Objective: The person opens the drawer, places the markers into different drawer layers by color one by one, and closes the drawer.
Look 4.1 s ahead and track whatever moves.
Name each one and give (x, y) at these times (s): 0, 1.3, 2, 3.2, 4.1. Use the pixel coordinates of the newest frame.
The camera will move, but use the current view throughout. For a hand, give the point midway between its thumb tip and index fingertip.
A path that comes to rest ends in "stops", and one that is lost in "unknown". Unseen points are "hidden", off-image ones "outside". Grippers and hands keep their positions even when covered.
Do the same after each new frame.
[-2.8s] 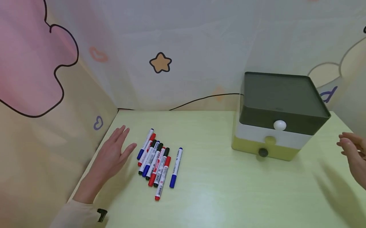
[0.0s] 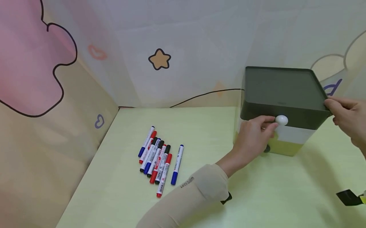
green and white three-tier drawer unit: (282, 108) (275, 117) (268, 121) (237, 121) (230, 120)
dark green drawer with white knob: (284, 117) (279, 129) (270, 136) (237, 136) (230, 134)
left hand: (272, 122) (270, 135) (263, 141) (234, 142) (228, 140)
right hand: (317, 101) (313, 112) (306, 116) (274, 116) (265, 115)

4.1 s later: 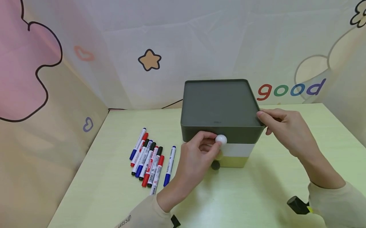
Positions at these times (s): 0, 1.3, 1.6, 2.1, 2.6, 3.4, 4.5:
dark green drawer with white knob: (222, 134) (222, 137) (223, 138) (224, 142) (225, 146) (226, 150) (228, 156)
left hand: (219, 140) (222, 142) (223, 144) (224, 151) (226, 158) (228, 168) (230, 181)

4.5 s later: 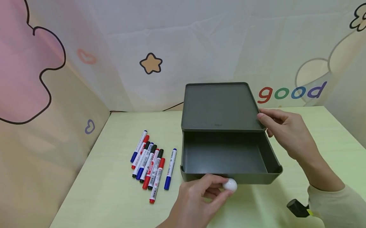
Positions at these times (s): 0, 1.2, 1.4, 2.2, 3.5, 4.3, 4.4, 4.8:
dark green drawer with white knob: (228, 158) (229, 164) (229, 166) (229, 168) stops
left hand: (230, 184) (232, 196) (232, 198) (232, 204) unknown

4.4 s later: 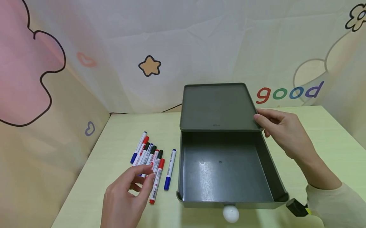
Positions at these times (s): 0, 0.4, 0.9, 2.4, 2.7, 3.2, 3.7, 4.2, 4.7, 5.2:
red-capped white marker: (157, 181) (157, 181) (157, 181) (158, 178) (158, 179) (159, 179) (157, 178) (154, 173) (148, 157) (152, 148)
left hand: (157, 168) (156, 165) (160, 169) (165, 175) (165, 176) (164, 178) (163, 177) (159, 170) (153, 159) (156, 152)

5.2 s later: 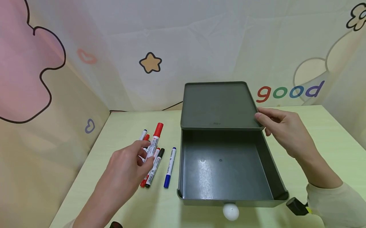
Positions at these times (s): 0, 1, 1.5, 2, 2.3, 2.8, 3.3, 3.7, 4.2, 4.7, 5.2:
red-capped white marker: (153, 146) (167, 136) (176, 136) (191, 134) (203, 140) (227, 155) (225, 169) (227, 175) (225, 184) stops
left hand: (156, 150) (170, 141) (176, 140) (188, 140) (198, 142) (217, 155) (222, 165) (226, 170) (224, 168) (199, 153) (173, 143)

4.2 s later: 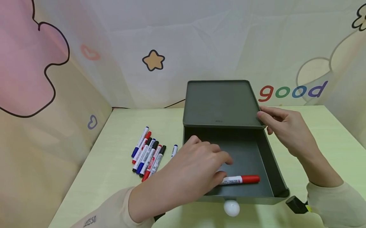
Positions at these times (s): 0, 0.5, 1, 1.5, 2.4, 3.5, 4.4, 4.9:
left hand: (225, 166) (201, 151) (176, 141) (160, 140) (154, 148) (159, 155) (157, 158) (157, 159)

